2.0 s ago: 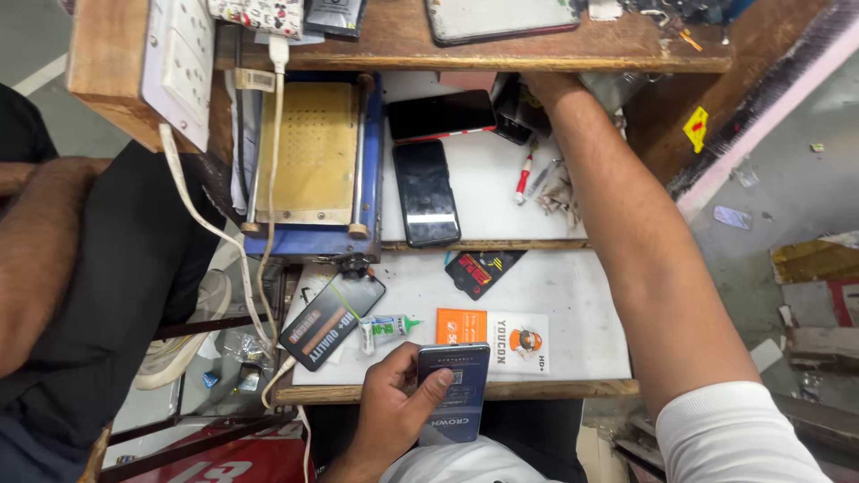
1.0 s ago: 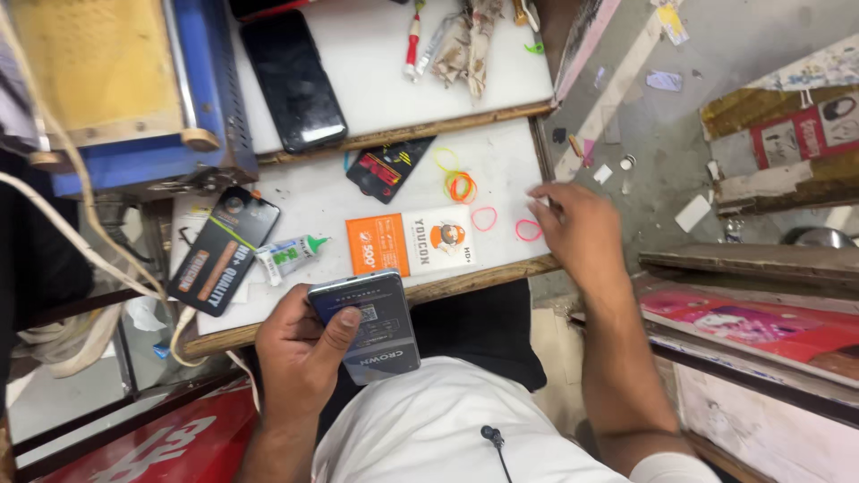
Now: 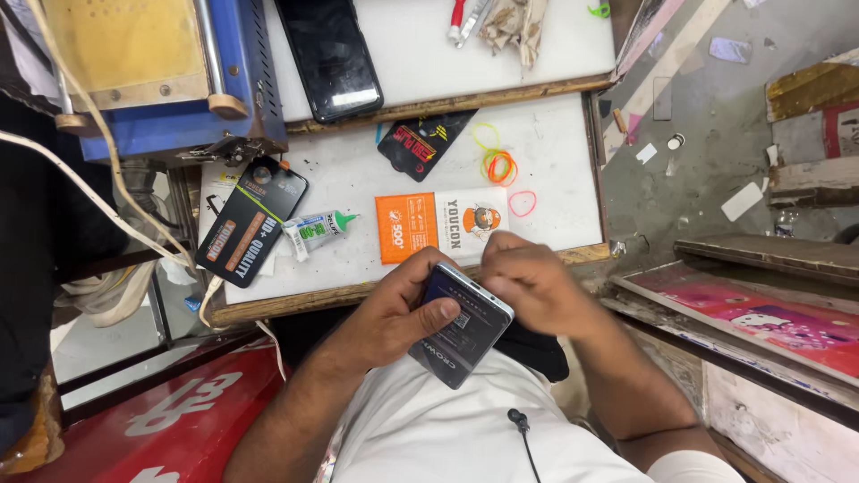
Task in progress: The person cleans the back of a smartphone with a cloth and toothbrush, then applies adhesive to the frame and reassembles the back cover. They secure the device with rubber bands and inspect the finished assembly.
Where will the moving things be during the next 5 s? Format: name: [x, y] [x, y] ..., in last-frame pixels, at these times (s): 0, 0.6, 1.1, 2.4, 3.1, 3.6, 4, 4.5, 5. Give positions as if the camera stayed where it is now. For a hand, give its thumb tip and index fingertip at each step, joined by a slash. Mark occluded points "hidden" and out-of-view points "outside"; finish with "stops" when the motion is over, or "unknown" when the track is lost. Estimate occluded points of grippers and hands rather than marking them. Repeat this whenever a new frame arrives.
smartphone with CROWN screen film: [459, 325] [324, 169] [496, 271] [464, 262] [475, 220] [349, 245] [385, 253] [456, 319] [370, 204]
pink rubber band: [463, 229] [379, 218] [491, 268] [465, 286] [458, 247] [331, 257] [367, 261] [432, 305] [346, 219]
pink rubber band: [522, 203] [522, 203] [522, 203] [522, 203] [522, 203] [522, 203] [516, 183] [467, 215] [413, 251]
left hand: [450, 305]/[458, 291] [258, 149]/[265, 122] [485, 281]/[478, 262] [446, 252]/[428, 205] [399, 258]/[385, 240] [331, 233]/[320, 202] [383, 241]/[369, 209] [456, 321]/[478, 281] [365, 193]/[345, 157]
right hand: [489, 284]/[486, 285] [534, 324]/[516, 321] [545, 250]/[496, 240] [516, 222]/[504, 206] [541, 225]/[533, 201] [528, 221]/[531, 211] [523, 199]/[525, 196] [497, 274]/[500, 276] [479, 353]/[479, 335]

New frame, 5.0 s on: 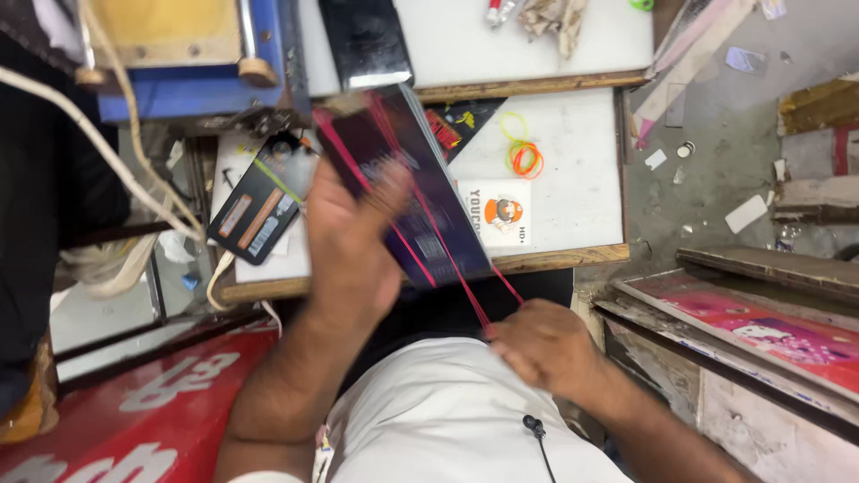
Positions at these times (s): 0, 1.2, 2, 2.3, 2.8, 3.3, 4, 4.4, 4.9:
smartphone with CROWN screen film: [403, 188] [481, 294] [412, 181] [431, 189] [489, 230] [485, 221] [492, 234] stops
pink rubber band: [376, 201] [462, 275] [390, 209] [411, 216] [493, 250] [491, 238] [497, 243] stops
pink rubber band: [440, 241] [501, 298] [425, 181] [442, 185] [490, 225] [481, 211] [488, 216] stops
glue tube with green nozzle: [336, 211] [336, 211] [336, 211] [336, 211] [336, 211] [354, 196] [625, 202] [597, 208] [598, 202]
left hand: [400, 175]/[380, 135] [497, 297]/[490, 258] [388, 166]/[365, 120] [416, 178]/[384, 132] [457, 247]/[451, 216] [364, 213]/[354, 181] [497, 67]/[484, 53] [551, 136]/[555, 132] [603, 169]/[622, 146]
right hand: [493, 351]/[494, 332] [530, 233]/[523, 233] [523, 277]/[515, 252] [515, 266]/[523, 236] [560, 215]/[553, 193] [554, 207]/[554, 183] [600, 191]/[602, 184] [575, 201]/[576, 199] [562, 198]/[572, 185]

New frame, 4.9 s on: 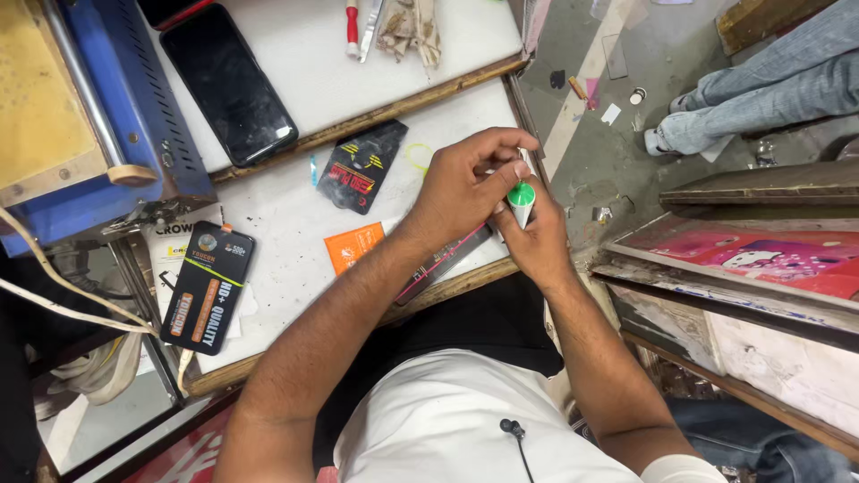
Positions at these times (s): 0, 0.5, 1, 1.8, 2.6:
glue tube with green nozzle: [521, 204] [519, 204] [523, 200] [507, 149] hidden
small clear glue cap: [525, 158] [518, 158] [528, 172] [507, 97] hidden
stained beige cloth: [409, 28] [409, 28] [409, 28] [409, 28] [428, 220]
left hand: [519, 168]/[531, 141] [519, 168]/[526, 141] [521, 178]/[530, 152] [291, 231]/[283, 258] [307, 238]/[285, 176]
right hand: [497, 202]/[504, 185] [492, 201]/[503, 190] [499, 202]/[502, 186] [540, 99]/[539, 121] [500, 153]/[491, 162]

